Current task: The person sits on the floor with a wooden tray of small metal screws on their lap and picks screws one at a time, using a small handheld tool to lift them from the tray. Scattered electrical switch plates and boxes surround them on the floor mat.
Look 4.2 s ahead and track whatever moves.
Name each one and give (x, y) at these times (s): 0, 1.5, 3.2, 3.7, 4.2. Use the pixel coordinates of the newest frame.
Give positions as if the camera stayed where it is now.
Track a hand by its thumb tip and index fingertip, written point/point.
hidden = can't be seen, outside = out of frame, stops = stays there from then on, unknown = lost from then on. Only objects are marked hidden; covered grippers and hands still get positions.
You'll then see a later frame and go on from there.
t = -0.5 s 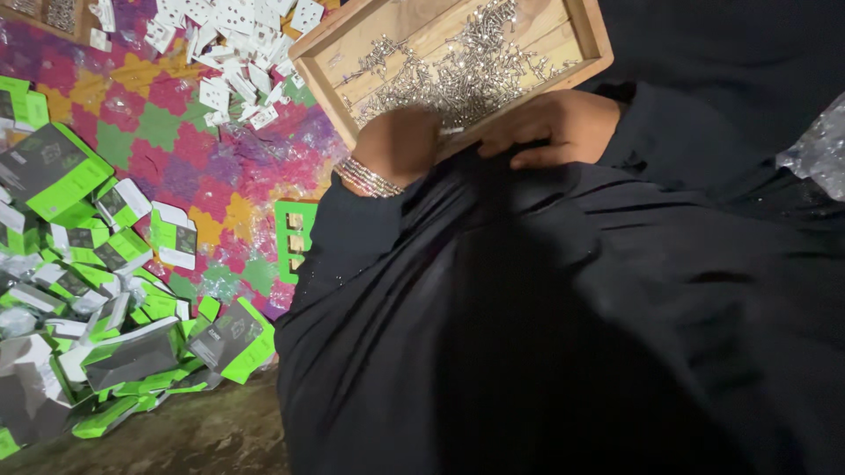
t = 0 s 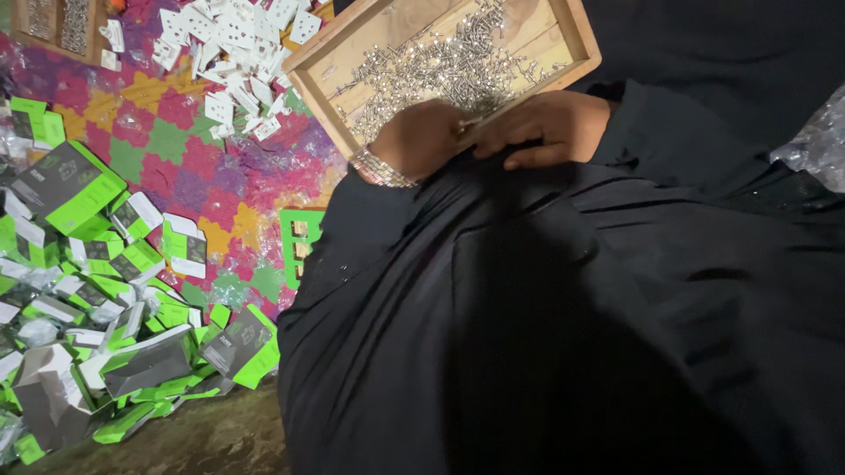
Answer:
wooden tray of screws: (442, 63) (439, 23) outside outside outside
small thin screwdriver: (469, 124) (315, 108) outside outside hidden
left hand: (462, 133)/(470, 117) (354, 97)/(323, 46) outside outside outside
right hand: (509, 165)/(481, 155) (565, 6)/(535, 22) unknown

